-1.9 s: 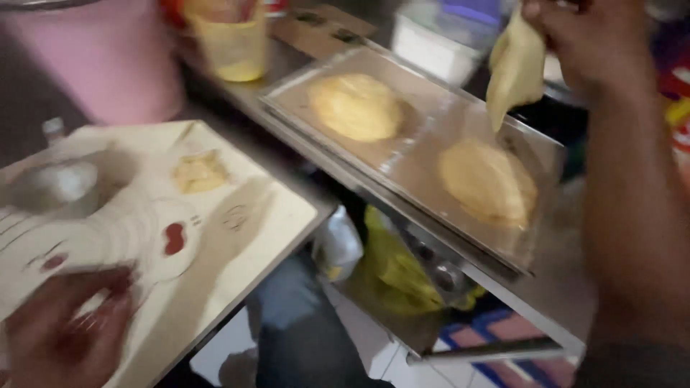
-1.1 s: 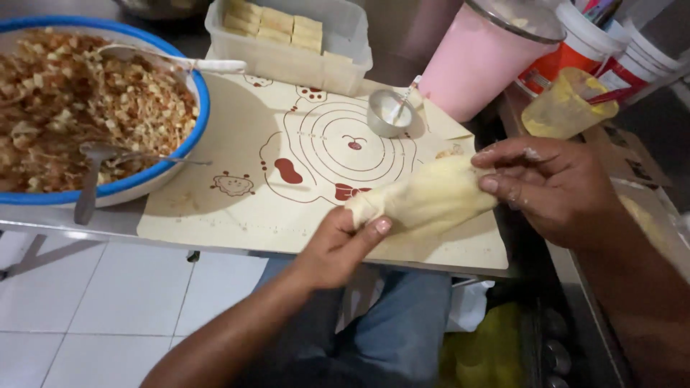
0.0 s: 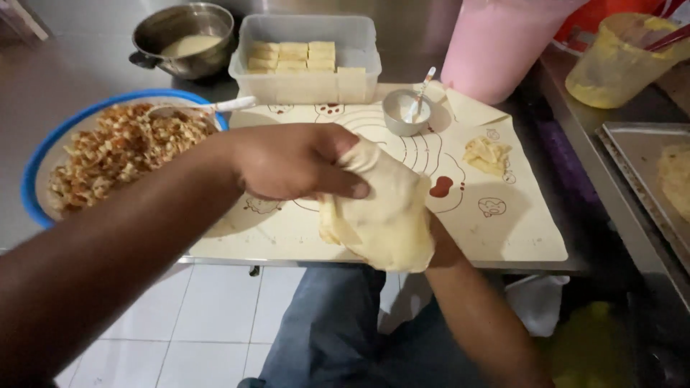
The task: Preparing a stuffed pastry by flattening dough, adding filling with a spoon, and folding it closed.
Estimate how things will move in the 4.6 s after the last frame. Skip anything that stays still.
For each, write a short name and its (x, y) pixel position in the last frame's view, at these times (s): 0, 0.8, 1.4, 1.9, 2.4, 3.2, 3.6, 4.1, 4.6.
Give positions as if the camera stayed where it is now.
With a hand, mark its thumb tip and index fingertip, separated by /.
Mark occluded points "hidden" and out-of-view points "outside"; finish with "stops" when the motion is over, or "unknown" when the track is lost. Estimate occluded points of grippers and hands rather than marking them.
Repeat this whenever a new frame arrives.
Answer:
thin round yellow pastry wrapper: (379, 207) (414, 254) (424, 270) (467, 249) (482, 255) (391, 164) (354, 209) stops
left hand: (360, 194)/(352, 205) (453, 187)/(451, 248) (449, 254)/(405, 249) (449, 242)/(427, 244) (450, 249)/(456, 255) (345, 126)/(352, 124) (328, 152)/(337, 157) (337, 157)/(344, 151) (353, 139)/(352, 130)
right hand: (414, 170)/(388, 179) (382, 167)/(344, 182) (480, 247)/(469, 244) (491, 234)/(472, 225) (510, 238)/(504, 224) (462, 172)/(470, 153) (407, 191)/(408, 183) (406, 182)/(403, 174) (412, 181)/(408, 170)

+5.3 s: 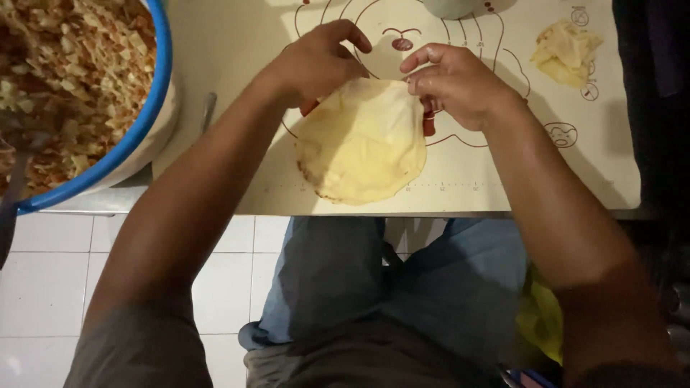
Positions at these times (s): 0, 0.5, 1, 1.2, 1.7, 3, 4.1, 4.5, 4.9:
small shiny metal spoon: (209, 110) (209, 110) (209, 110) (209, 110) (209, 110) (209, 110) (209, 110) (259, 135) (328, 169)
left hand: (362, 70)/(364, 57) (342, 50)/(351, 42) (327, 96)/(333, 107) (307, 80)/(308, 86) (395, 142)/(407, 93) (384, 131)/(383, 71) (307, 194)/(305, 146) (221, 145)/(229, 146) (296, 169)/(299, 182)
right hand: (413, 88)/(405, 73) (421, 70)/(416, 63) (460, 140)/(457, 127) (477, 151)/(477, 141) (395, 175)/(404, 125) (405, 215)/(418, 165) (385, 246)/(389, 195) (373, 248)/(366, 215) (332, 193)/(325, 148)

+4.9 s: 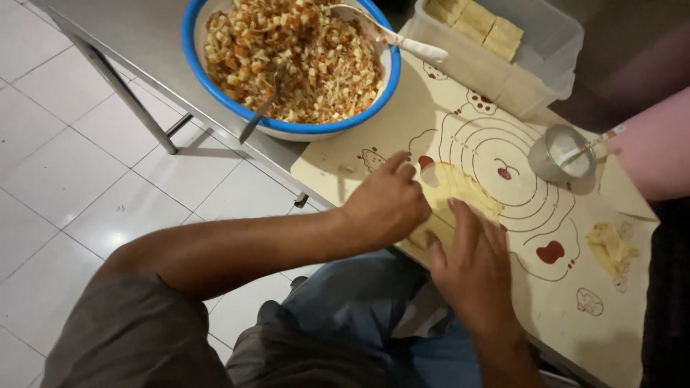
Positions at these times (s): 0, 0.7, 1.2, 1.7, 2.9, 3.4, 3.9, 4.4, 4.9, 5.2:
small shiny metal spoon: (440, 219) (397, 150) (366, 100) (377, 102) (378, 75) (364, 66) (368, 106) (365, 111) (363, 110) (369, 110)
larger dark-handled metal spoon: (262, 108) (275, 102) hidden hidden outside (303, 6) (305, 15) (303, 4) outside outside
left hand: (412, 206)/(407, 216) (261, 157)/(284, 139) (298, 72)/(308, 62) (315, 49)/(330, 41) outside (278, 4)/outside (287, 11)/(293, 2) (278, 2)/outside outside outside
right hand: (431, 236)/(453, 203) (398, 60)/(373, 30) (412, 103)/(383, 101) (416, 108)/(391, 99) (407, 99)/(401, 100) (411, 75)/(388, 77) (385, 107)/(383, 105) (385, 108)/(378, 107) (379, 111)/(371, 108) (390, 105)/(381, 105)

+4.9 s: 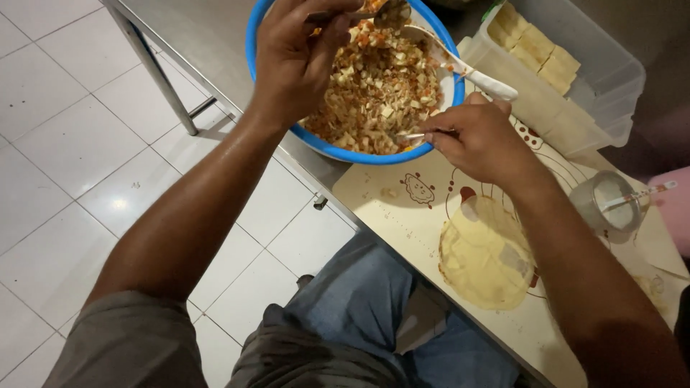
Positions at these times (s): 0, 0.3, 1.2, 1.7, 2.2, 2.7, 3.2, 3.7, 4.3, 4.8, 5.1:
small shiny metal spoon: (412, 136) (420, 139) (526, 276) (504, 273) (527, 282) (472, 218) (422, 194) (501, 236) (522, 285) (534, 285) (517, 267)
larger dark-handled metal spoon: (367, 14) (370, 16) (487, 190) (507, 264) (505, 252) (401, 205) (391, 199) (443, 209) (512, 272) (494, 254) (503, 231)
left hand: (344, 17)/(355, 5) (349, 19)/(360, 5) (432, 208)/(432, 201) (469, 286)/(483, 284) (468, 272)/(474, 268) (367, 229)/(377, 231) (363, 221)/(378, 224) (402, 242)/(394, 234) (478, 294)/(488, 290) (477, 242)/(480, 241) (503, 220)/(503, 220)
right hand: (427, 137)/(417, 132) (441, 135)/(430, 131) (545, 296)/(544, 279) (523, 304)/(519, 284) (548, 319)/(539, 294) (496, 246)/(489, 231) (438, 206)/(432, 203) (524, 254)/(523, 243) (540, 304)/(543, 300) (563, 310)/(563, 306) (538, 278)/(538, 278)

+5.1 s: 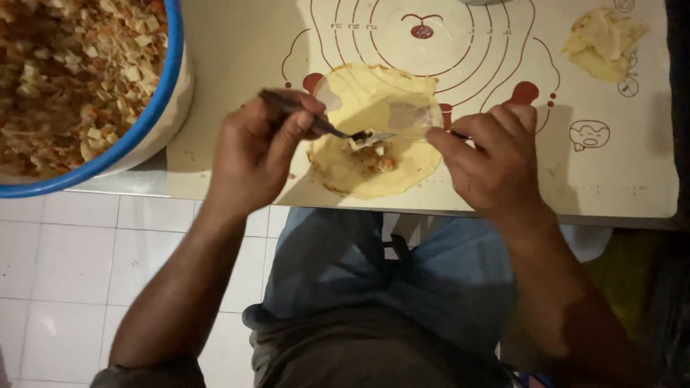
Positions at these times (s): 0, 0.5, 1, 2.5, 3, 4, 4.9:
small shiny metal spoon: (404, 136) (419, 148) (416, 151) (400, 162) (360, 154) (418, 153) (417, 143)
larger dark-handled metal spoon: (323, 125) (316, 122) (328, 148) (324, 151) (288, 132) (309, 141) (350, 159)
left hand: (308, 116)/(319, 111) (289, 124)/(302, 121) (292, 165)/(305, 157) (295, 172)/(307, 166) (245, 160)/(262, 153) (262, 160)/(275, 153) (303, 250)/(344, 197)
right hand: (436, 129)/(430, 132) (462, 165)/(448, 154) (452, 170)/(442, 158) (432, 182)/(419, 169) (398, 159)/(373, 153) (456, 173)/(438, 159) (456, 164)/(440, 150)

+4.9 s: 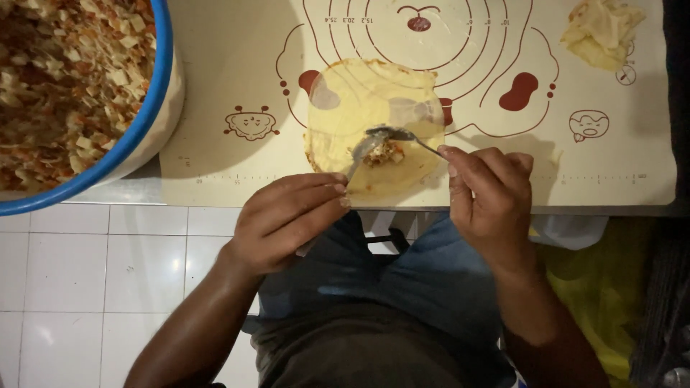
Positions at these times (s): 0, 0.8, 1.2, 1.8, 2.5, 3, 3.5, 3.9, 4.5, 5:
small shiny metal spoon: (418, 141) (423, 133) (415, 130) (456, 169) (455, 152) (388, 165) (440, 144) (432, 151) (421, 150) (407, 156)
larger dark-handled metal spoon: (355, 164) (346, 170) (345, 170) (314, 169) (321, 150) (318, 150) (313, 154) (326, 154) (330, 148) (331, 151)
left hand: (311, 260)/(349, 203) (308, 198)/(325, 191) (311, 206)/(327, 198) (282, 203)/(298, 200) (284, 187)/(296, 185) (277, 180)/(293, 174) (276, 176)/(289, 169) (291, 172)/(303, 166) (290, 169)/(303, 161) (285, 171)/(299, 166)
right hand: (458, 162)/(441, 147) (465, 157)/(448, 143) (467, 157)/(447, 141) (492, 178)/(489, 170) (496, 170)/(484, 157) (429, 175)/(413, 167) (477, 162)/(463, 148) (467, 168)/(457, 154) (462, 173)/(448, 159) (454, 171)/(432, 161)

